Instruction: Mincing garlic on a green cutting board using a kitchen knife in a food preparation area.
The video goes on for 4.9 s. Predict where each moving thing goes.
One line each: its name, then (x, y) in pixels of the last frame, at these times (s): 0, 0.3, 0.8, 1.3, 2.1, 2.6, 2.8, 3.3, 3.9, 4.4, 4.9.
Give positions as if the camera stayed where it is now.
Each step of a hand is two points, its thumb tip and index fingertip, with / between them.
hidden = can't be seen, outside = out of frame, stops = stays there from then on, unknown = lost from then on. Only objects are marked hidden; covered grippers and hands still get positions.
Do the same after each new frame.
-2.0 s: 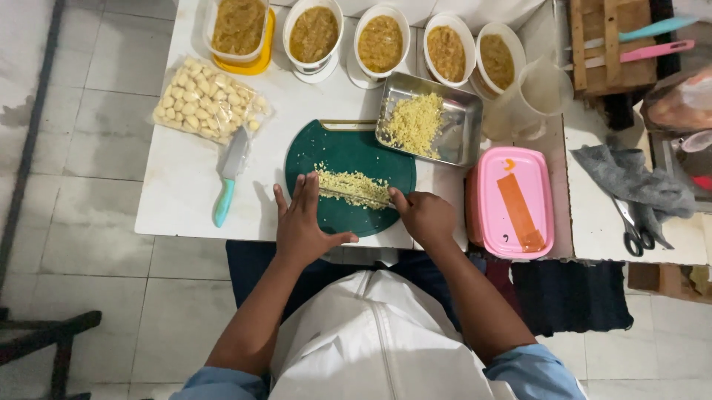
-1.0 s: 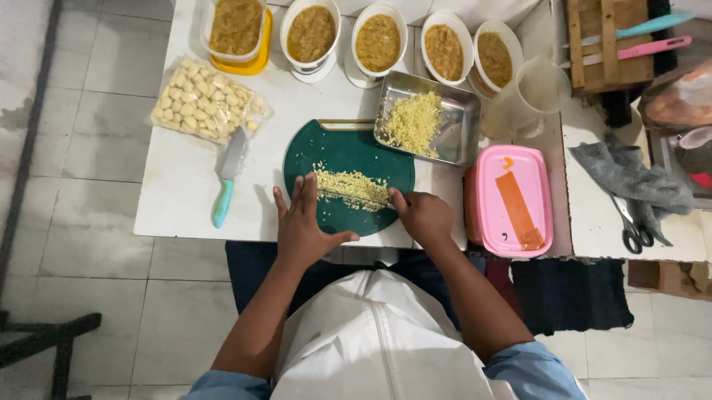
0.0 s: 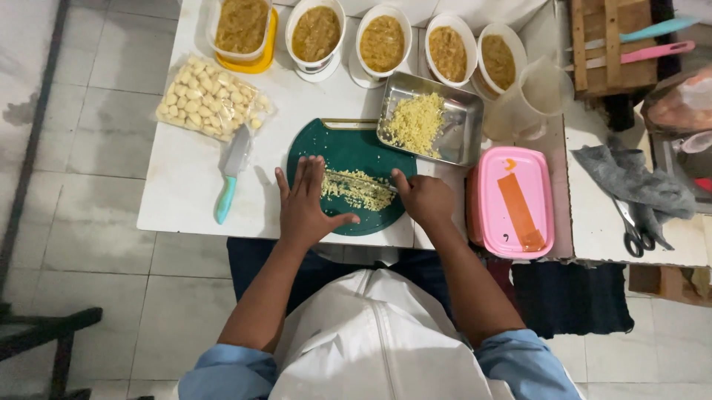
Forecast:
kitchen knife with dark handle: (369, 183) (370, 180) (369, 175) (368, 183) (367, 196) (369, 197) (367, 195) (368, 187) (369, 177) (370, 161) (370, 184)
left hand: (359, 218)/(320, 157) (358, 213)/(322, 152) (359, 208)/(320, 147) (358, 228)/(323, 164) (359, 236)/(318, 174) (362, 233)/(324, 174) (363, 232)/(323, 172) (360, 220)/(324, 164) (363, 210)/(325, 148) (362, 197)/(323, 132) (363, 230)/(325, 158)
right hand: (395, 171)/(411, 201) (395, 169)/(409, 192) (395, 163)/(407, 191) (390, 177)/(409, 199) (391, 188)/(411, 214) (395, 189)/(413, 217) (393, 185)/(410, 213) (392, 177)/(403, 204) (393, 166)/(405, 191) (394, 154)/(410, 178) (392, 178)/(411, 201)

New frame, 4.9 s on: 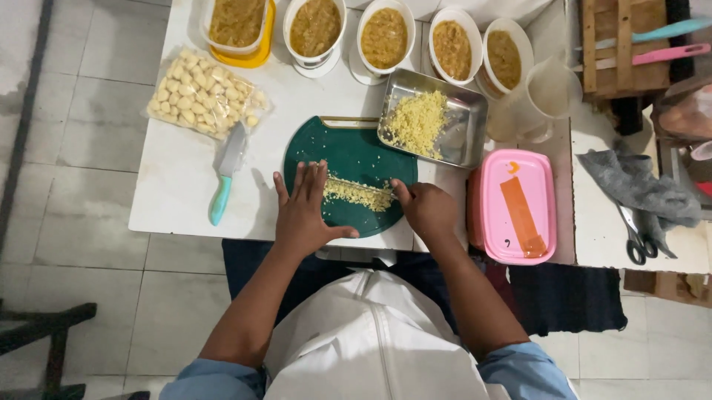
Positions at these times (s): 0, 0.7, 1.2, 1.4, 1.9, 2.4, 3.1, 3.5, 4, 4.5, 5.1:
kitchen knife with dark handle: (369, 188) (367, 196) (367, 202) stops
left hand: (362, 235)/(324, 161) (360, 239)/(322, 170) (361, 247)/(321, 174) (360, 247)/(323, 178) (361, 248)/(321, 178) (361, 249)/(320, 180) (361, 241)/(317, 175) stops
right hand: (393, 182)/(411, 205) (390, 189)/(404, 217) (392, 195)/(409, 221) (391, 196)/(410, 222) (391, 198)/(409, 223) (395, 201)/(411, 227) (391, 197)/(406, 221) (390, 198)/(406, 223) (389, 198)/(406, 220) stops

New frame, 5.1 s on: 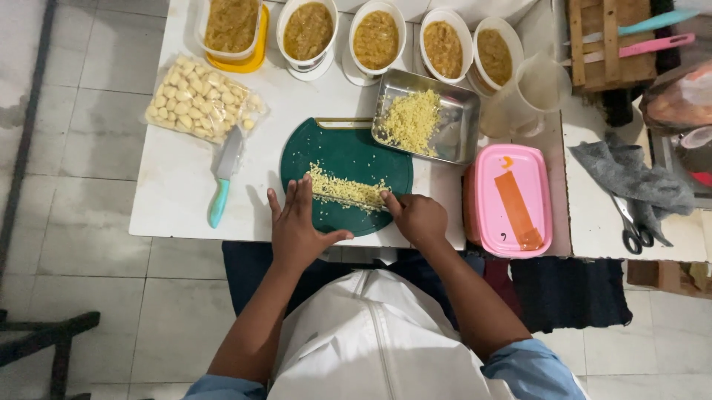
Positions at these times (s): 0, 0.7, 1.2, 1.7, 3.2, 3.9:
left hand: (355, 236)/(309, 176) (352, 234)/(307, 175) (347, 232)/(300, 176) (336, 233)/(304, 176) (348, 226)/(303, 162) (355, 228)/(313, 163)
right hand: (383, 193)/(399, 215) (382, 190)/(398, 211) (392, 187)/(399, 216) (379, 203)/(386, 209) (380, 189)/(392, 206) (390, 184)/(401, 201)

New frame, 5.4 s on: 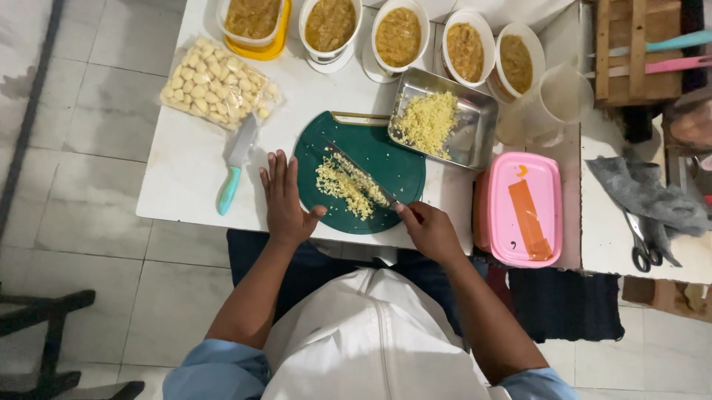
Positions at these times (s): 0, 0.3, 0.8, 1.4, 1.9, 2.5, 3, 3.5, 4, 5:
kitchen knife with dark handle: (369, 181) (360, 207) (365, 193) (369, 191) (369, 198) (372, 193) (371, 186) (368, 180) (369, 176) (372, 184)
left hand: (331, 214)/(294, 158) (307, 217)/(272, 158) (315, 216)/(284, 156) (356, 223)/(326, 161) (357, 223)/(326, 161) (356, 219)/(332, 162) (354, 215)/(326, 158) (354, 210)/(313, 150) (351, 204)/(313, 149) (360, 220)/(322, 154)
right hand: (401, 205)/(405, 215) (396, 218)/(398, 235) (401, 203)/(411, 222) (396, 183)/(409, 208) (395, 191)/(406, 213) (398, 188)/(406, 210) (397, 179)/(408, 203) (396, 170)/(407, 194) (397, 166)/(409, 188) (399, 178)/(412, 202)

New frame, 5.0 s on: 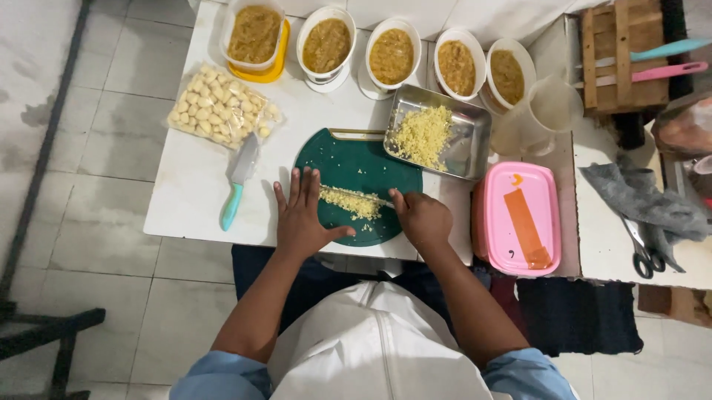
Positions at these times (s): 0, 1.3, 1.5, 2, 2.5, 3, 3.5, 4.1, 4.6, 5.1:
kitchen knife with dark handle: (367, 199) (367, 208) (368, 206) (365, 195) (369, 189) (370, 186) (368, 189) (370, 203) (372, 218) (366, 196)
left hand: (356, 235)/(318, 171) (358, 237)/(316, 175) (358, 236)/(314, 172) (354, 227)/(312, 166) (358, 221)/(313, 157) (359, 215)/(317, 150) (355, 228)/(318, 161) (355, 237)/(318, 174) (359, 254)/(319, 192) (351, 231)/(313, 170)
right hand: (392, 192)/(407, 215) (394, 199)/(406, 222) (395, 197)/(406, 216) (396, 185)/(401, 208) (401, 179)/(409, 197) (399, 179)/(407, 197) (395, 184)/(410, 204) (397, 196)/(410, 215) (398, 208)/(410, 225) (396, 187)/(410, 207)

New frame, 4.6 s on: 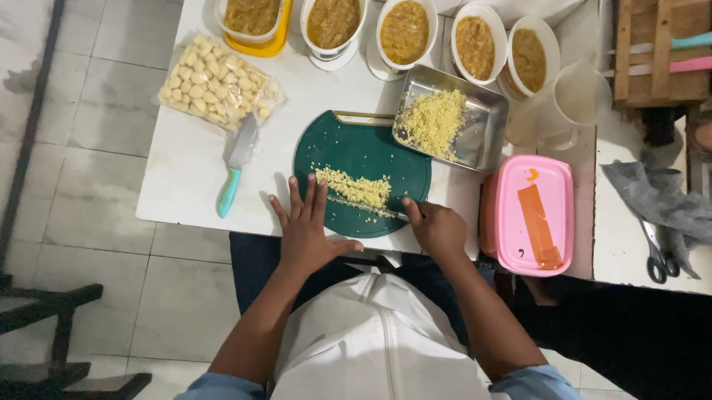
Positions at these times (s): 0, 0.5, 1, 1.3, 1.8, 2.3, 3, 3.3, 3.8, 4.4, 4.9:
kitchen knife with dark handle: (378, 210) (373, 187) (373, 188) (374, 182) (380, 188) (378, 195) (377, 203) (378, 206) (379, 211) (379, 193) (378, 187)
left hand: (364, 248)/(323, 181) (356, 223)/(317, 157) (356, 220)/(311, 153) (357, 216)/(314, 148) (363, 228)/(324, 158) (359, 230)/(324, 163) (364, 236)/(323, 168) (362, 240)/(322, 172) (364, 246)/(327, 183) (363, 227)/(324, 163) (362, 222)/(318, 154)
right hand: (406, 201)/(417, 218) (405, 178)/(418, 199) (402, 176)/(412, 200) (405, 172)/(416, 195) (410, 178)/(421, 201) (409, 186)/(419, 208) (413, 195)/(418, 218) (412, 201)/(420, 220) (411, 201)/(419, 226) (414, 183)/(420, 206) (416, 177)/(422, 200)

